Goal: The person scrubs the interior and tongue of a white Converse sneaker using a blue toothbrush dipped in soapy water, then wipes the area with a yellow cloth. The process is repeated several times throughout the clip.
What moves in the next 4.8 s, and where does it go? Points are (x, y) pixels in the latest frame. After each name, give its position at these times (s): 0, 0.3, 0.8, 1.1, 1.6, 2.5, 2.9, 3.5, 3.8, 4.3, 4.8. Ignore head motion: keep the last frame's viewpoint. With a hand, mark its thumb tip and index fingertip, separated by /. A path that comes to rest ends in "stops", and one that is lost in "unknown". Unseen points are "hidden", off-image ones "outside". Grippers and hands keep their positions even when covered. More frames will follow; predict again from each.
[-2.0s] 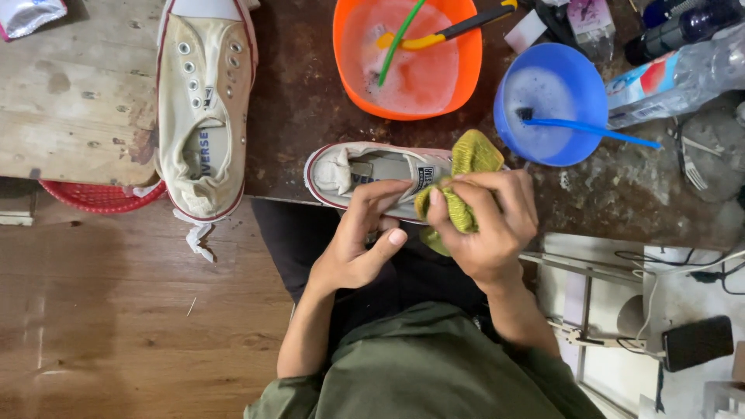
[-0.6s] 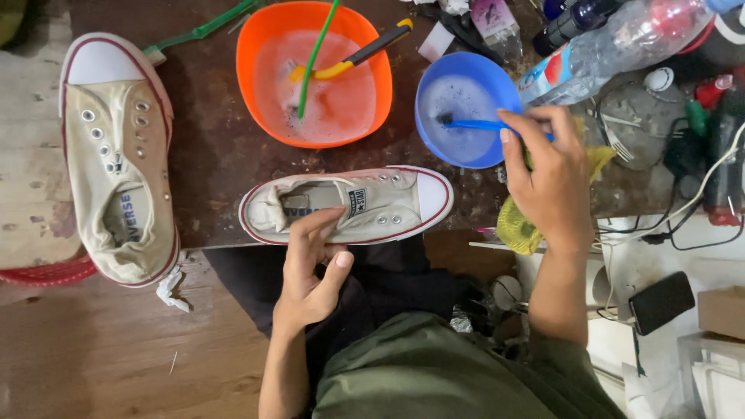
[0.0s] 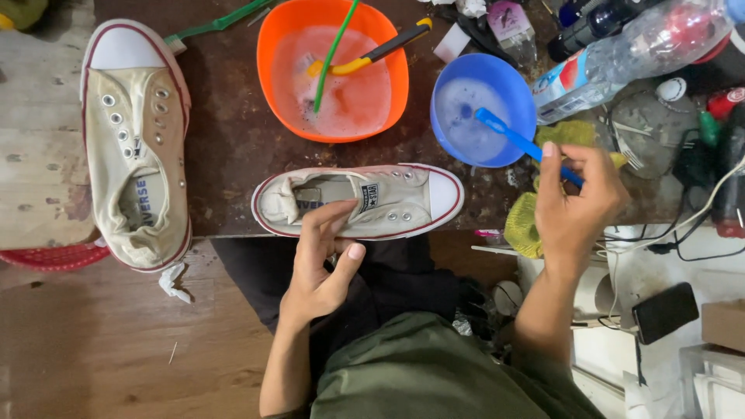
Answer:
blue toothbrush: (526, 147) (518, 150) (525, 155) (524, 154) (500, 178) (414, 205) (428, 207) (413, 222) (412, 219) (403, 223) (423, 206)
right hand: (551, 144)/(559, 153) (544, 146)/(548, 161) (551, 150)/(553, 168) (550, 149)/(549, 168) (522, 171)/(525, 192) (440, 188)/(455, 187) (466, 179)/(479, 186) (437, 198)/(451, 206) (434, 196)/(449, 205) (422, 201)/(438, 211) (454, 180)/(467, 192)

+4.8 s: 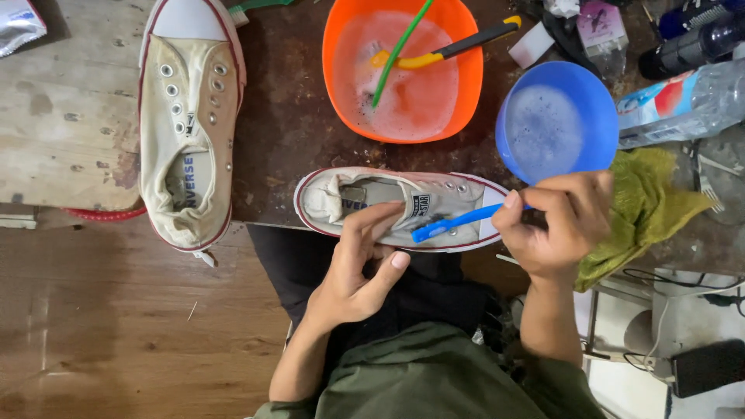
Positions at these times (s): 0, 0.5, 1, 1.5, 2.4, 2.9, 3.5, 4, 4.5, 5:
blue toothbrush: (476, 215) (462, 219) (476, 212) (462, 222) (472, 215) (480, 210) (497, 214) (487, 209) (490, 223) (496, 222)
left hand: (400, 253)/(396, 207) (401, 255)/(397, 219) (403, 258)/(396, 226) (403, 257)/(396, 225) (404, 257)/(397, 227) (403, 259)/(396, 229) (398, 285)/(393, 213) (399, 286)/(394, 212) (424, 266)/(405, 205) (426, 264)/(403, 234)
right hand: (513, 192)/(524, 206) (495, 196)/(505, 209) (517, 181)/(526, 198) (496, 197)/(505, 208) (509, 187)/(519, 200) (518, 181)/(526, 199) (547, 183)/(554, 201) (527, 178)/(538, 196) (535, 186)/(540, 207) (540, 185)/(545, 204)

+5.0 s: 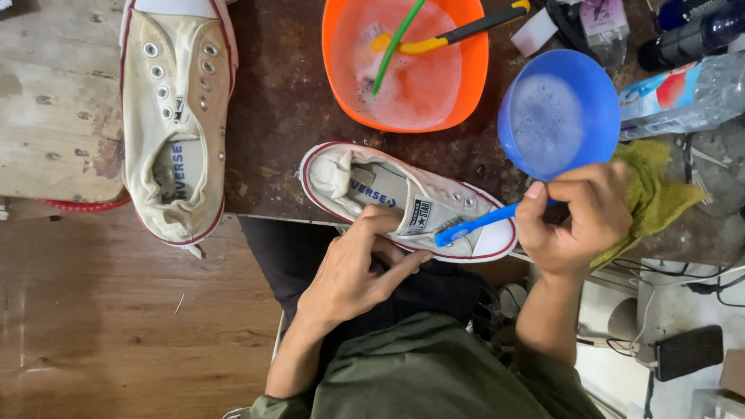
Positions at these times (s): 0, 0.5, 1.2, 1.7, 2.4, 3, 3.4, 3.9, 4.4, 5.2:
blue toothbrush: (495, 216) (479, 213) (490, 212) (485, 216) (472, 227) (454, 222) (499, 199) (595, 135) (597, 170) (480, 207)
left hand: (423, 260)/(399, 229) (426, 255)/(393, 226) (423, 253)/(402, 222) (423, 252)/(400, 223) (423, 252)/(400, 219) (425, 252)/(401, 220) (427, 252)/(396, 217) (430, 254)/(396, 219) (430, 251)/(398, 213) (426, 253)/(407, 212)
right hand: (542, 180)/(545, 199) (522, 182)/(530, 201) (529, 180)/(539, 205) (522, 185)/(528, 212) (509, 192)/(518, 218) (500, 187)/(510, 208) (548, 165)/(552, 189) (623, 102)/(634, 114) (630, 147)/(642, 156) (514, 173)/(525, 192)

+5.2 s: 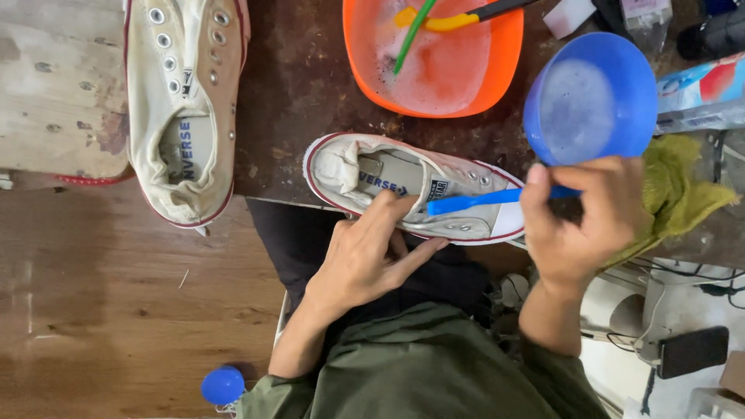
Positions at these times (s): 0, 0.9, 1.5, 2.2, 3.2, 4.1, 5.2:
blue toothbrush: (502, 197) (500, 187) (480, 186) (466, 199) (477, 175) (464, 189) (466, 189)
right hand: (542, 161)/(552, 182) (542, 154)/(557, 169) (516, 147)/(544, 154) (486, 168)/(511, 171) (506, 138)/(540, 138) (477, 153)/(508, 157) (481, 153)/(511, 159)

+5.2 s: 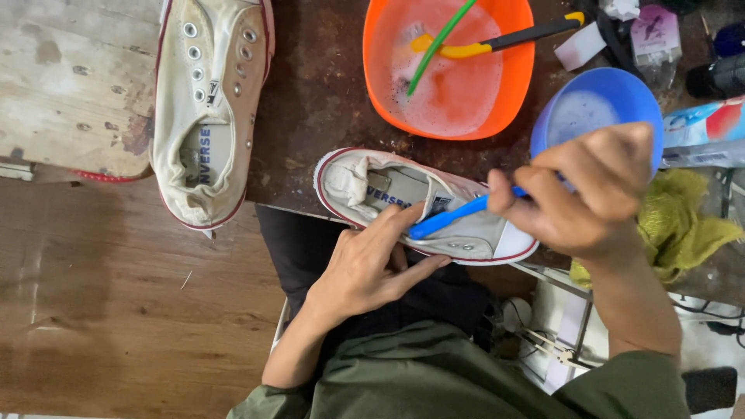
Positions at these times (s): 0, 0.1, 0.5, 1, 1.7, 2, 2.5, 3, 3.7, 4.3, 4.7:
blue toothbrush: (477, 205) (476, 204) (494, 196) (491, 191) (473, 206) (470, 205) (476, 200) (492, 190) (510, 203) (521, 211) (474, 223)
right hand: (494, 170)/(523, 178) (491, 170)/(520, 175) (522, 162)/(556, 177) (517, 155)/(547, 172) (484, 177)/(516, 186) (483, 179)/(515, 185) (490, 166)/(519, 176) (511, 145)/(549, 170) (529, 158)/(565, 185) (547, 167)/(575, 197) (506, 181)/(526, 214)

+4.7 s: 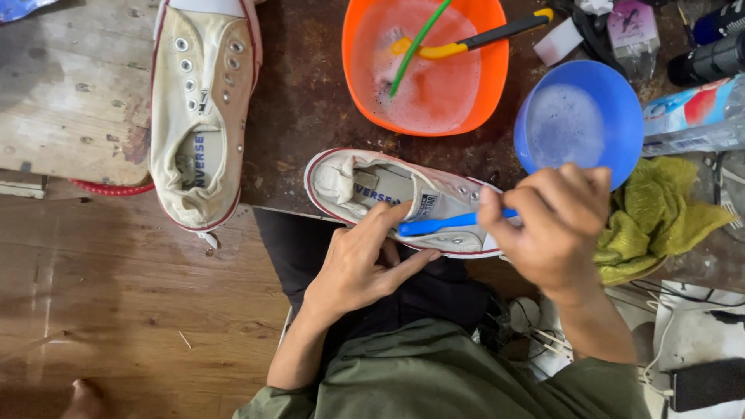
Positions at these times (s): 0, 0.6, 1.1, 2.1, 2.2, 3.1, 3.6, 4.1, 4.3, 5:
blue toothbrush: (466, 220) (453, 220) (473, 217) (497, 104) (485, 101) (485, 68) stops
yellow cloth: (650, 218) (650, 218) (650, 218) (650, 218) (650, 218) (650, 218) (650, 218) (665, 243) (658, 300) (491, 250)
left hand: (434, 254)/(416, 209) (434, 254)/(417, 210) (435, 256)/(416, 209) (431, 255)/(416, 208) (429, 255)/(415, 206) (432, 253)/(414, 208) (437, 252)/(417, 207) (439, 256)/(420, 205) (435, 254)/(419, 207) (393, 255)/(425, 207)
right hand: (493, 177)/(515, 209) (471, 180)/(496, 211) (498, 175)/(520, 211) (515, 54)/(546, 72) (505, 53)/(524, 79) (636, 161)/(648, 161) (608, 240)/(626, 247) (665, 227)/(675, 236) (658, 276)/(667, 279) (437, 241)/(493, 185)

